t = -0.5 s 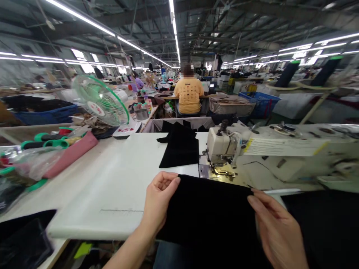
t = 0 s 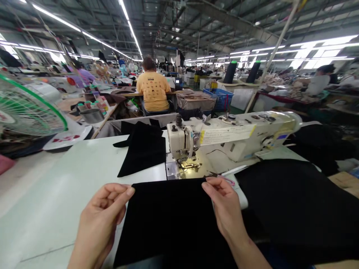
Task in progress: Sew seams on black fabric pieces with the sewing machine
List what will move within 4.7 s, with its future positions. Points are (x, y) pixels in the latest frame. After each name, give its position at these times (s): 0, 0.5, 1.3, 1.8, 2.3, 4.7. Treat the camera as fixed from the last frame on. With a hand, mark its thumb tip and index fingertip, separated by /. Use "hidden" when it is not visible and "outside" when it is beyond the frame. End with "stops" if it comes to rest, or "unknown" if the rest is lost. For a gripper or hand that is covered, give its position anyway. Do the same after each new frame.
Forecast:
black fabric piece: (168, 223) (154, 225) (161, 203) (157, 177) (155, 156) (134, 166)
black fabric piece: (297, 202) (297, 202) (297, 202) (297, 202) (297, 202) (175, 208)
left hand: (137, 189)/(126, 192) (164, 168)/(165, 168) (177, 167)/(176, 164) (181, 201)/(188, 197) (175, 172)/(180, 172) (139, 224)/(147, 225)
right hand: (204, 184)/(207, 185) (195, 225)/(193, 228) (201, 221)/(190, 221) (191, 196)/(182, 195) (186, 176)/(180, 175) (211, 222)/(212, 227)

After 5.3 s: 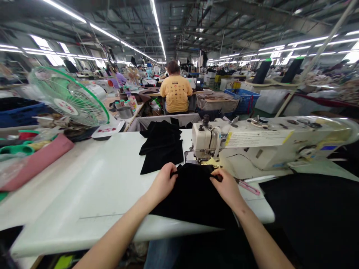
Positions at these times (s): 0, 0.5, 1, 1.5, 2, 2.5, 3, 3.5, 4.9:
black fabric piece: (194, 196) (198, 209) (200, 211) (197, 209) (198, 210) (177, 211) (180, 200) (181, 198) (170, 142)
left hand: (174, 176)/(176, 175) (169, 177)/(170, 181) (170, 180)/(168, 179) (169, 176)/(165, 180) (169, 177)/(154, 182) (189, 164)/(187, 163) (196, 164)/(195, 163) (201, 182)/(201, 179) (171, 149)/(172, 148)
right hand: (212, 177)/(213, 177) (232, 191)/(230, 185) unknown

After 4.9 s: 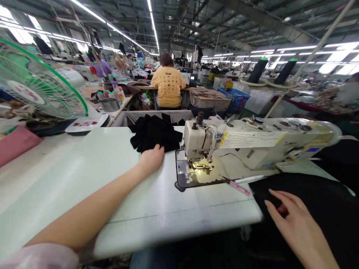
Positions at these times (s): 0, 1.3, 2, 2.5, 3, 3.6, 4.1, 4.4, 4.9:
black fabric piece: (311, 213) (254, 265) (195, 232) (174, 220) (171, 210) (182, 216) (180, 217) (180, 215) (186, 217)
left hand: (160, 148)/(161, 147) (228, 223)/(222, 232) unknown

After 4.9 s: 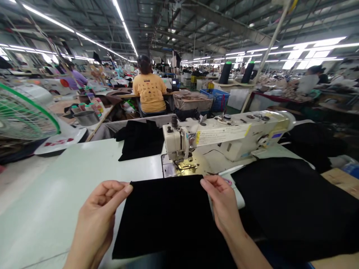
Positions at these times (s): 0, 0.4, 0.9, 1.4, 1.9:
black fabric piece: (165, 218) (151, 231) (156, 214) (154, 202) (153, 173)
left hand: (134, 187)/(122, 190) (159, 173)/(158, 173) (173, 170)/(172, 169) (179, 194)/(180, 192) (175, 192)/(180, 192)
right hand: (202, 179)/(203, 182) (193, 231)/(191, 233) (198, 224)/(189, 227) (197, 222)/(186, 222) (184, 187)/(178, 187)

